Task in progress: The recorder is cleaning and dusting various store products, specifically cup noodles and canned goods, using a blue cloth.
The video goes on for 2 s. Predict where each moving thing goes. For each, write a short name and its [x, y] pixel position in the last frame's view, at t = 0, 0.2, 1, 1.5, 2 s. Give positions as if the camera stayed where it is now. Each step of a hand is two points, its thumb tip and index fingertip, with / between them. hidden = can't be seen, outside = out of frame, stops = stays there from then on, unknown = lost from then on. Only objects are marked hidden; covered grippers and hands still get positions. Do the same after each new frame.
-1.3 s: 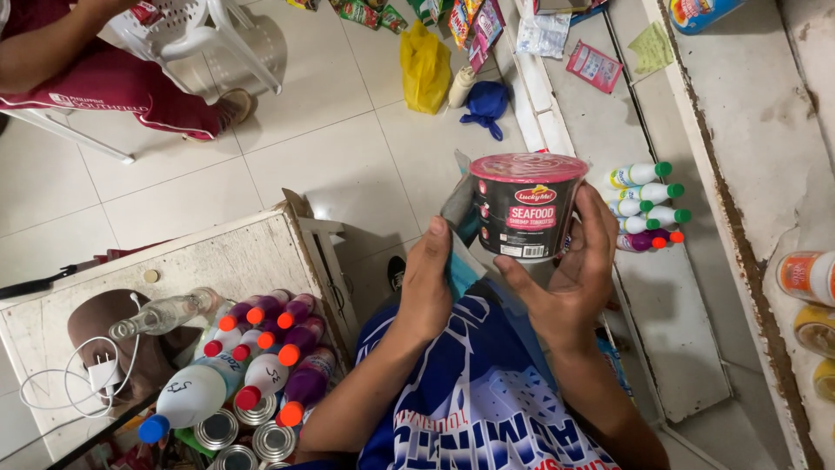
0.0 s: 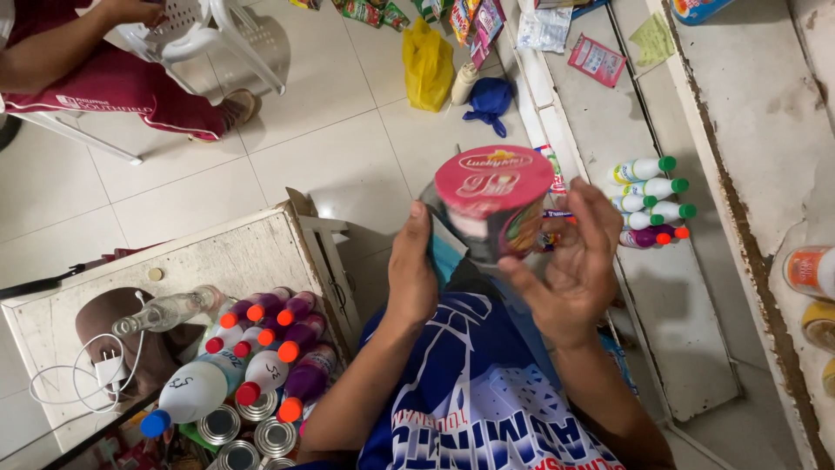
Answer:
black cup noodles with pink lid: [494, 204] [504, 210] [514, 196] [508, 199] [505, 199]
left hand: [424, 190]/[472, 212] [442, 197]/[485, 220] [411, 211]/[469, 250] [402, 218]/[457, 236] [404, 216]/[466, 247]
right hand: [490, 258]/[575, 190] [487, 267]/[542, 181] [497, 247]/[561, 175] stops

